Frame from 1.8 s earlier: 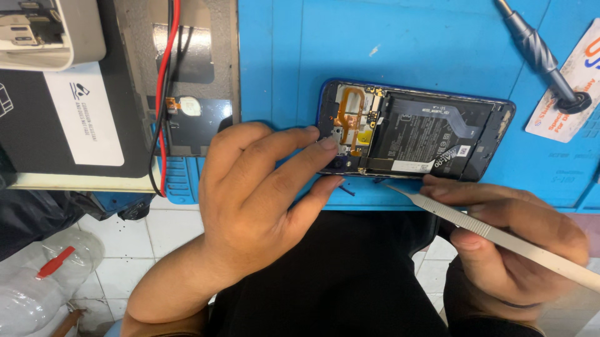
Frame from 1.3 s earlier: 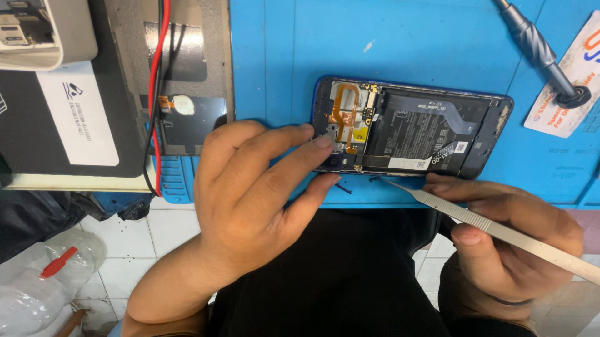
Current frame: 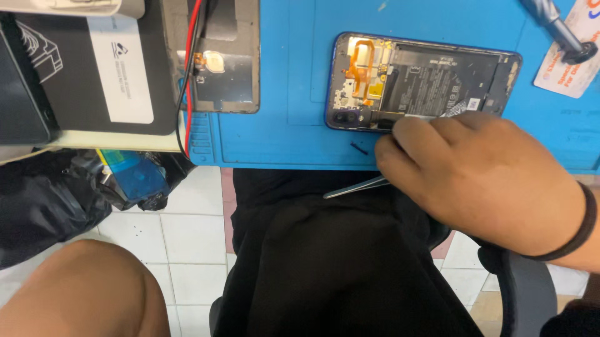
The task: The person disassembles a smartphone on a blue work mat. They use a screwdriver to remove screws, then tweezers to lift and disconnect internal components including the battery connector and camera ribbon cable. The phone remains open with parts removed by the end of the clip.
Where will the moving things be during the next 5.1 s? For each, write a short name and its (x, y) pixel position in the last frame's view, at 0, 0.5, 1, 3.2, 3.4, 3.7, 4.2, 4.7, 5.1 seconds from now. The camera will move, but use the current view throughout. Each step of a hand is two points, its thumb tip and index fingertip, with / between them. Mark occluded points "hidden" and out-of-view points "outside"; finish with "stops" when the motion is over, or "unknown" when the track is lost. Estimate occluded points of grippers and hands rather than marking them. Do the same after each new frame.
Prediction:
opened blue smartphone: (422, 86) (422, 86) (422, 86) (422, 86) (422, 86) (418, 90) (439, 57) (429, 54) (451, 41)
straight metal tweezers: (366, 185) (356, 182) (376, 182) hidden hidden (462, 97) (486, 59) (501, 77) (535, 52)
right hand: (417, 163)/(397, 143) (414, 167)/(408, 153) (435, 174)/(401, 143) unknown

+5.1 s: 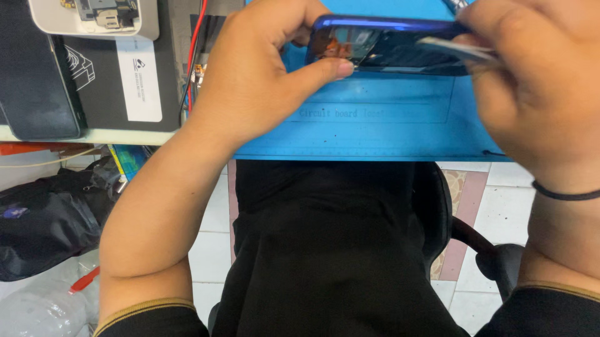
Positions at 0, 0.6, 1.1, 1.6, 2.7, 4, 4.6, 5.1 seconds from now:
opened blue smartphone: (394, 45) (405, 88) stops
straight metal tweezers: (464, 51) (394, 39) outside outside stops
black plastic bag: hidden hidden hidden outside outside (415, 210) (255, 147) hidden
white padded packet: hidden hidden hidden hidden hidden hidden (490, 150) (471, 146)
left hand: (351, 68)/(336, 38) (316, 126)/(298, 63) (290, 194)/(273, 145) (287, 184)/(295, 165) (498, 246)/(514, 215) (349, 233)/(358, 219) (51, 145)/(51, 114) outside
right hand: (470, 57)/(472, 32) (411, 57)/(424, 43) outside outside outside (417, 230)/(404, 208) (534, 139)/(521, 126) (506, 125)/(493, 110)

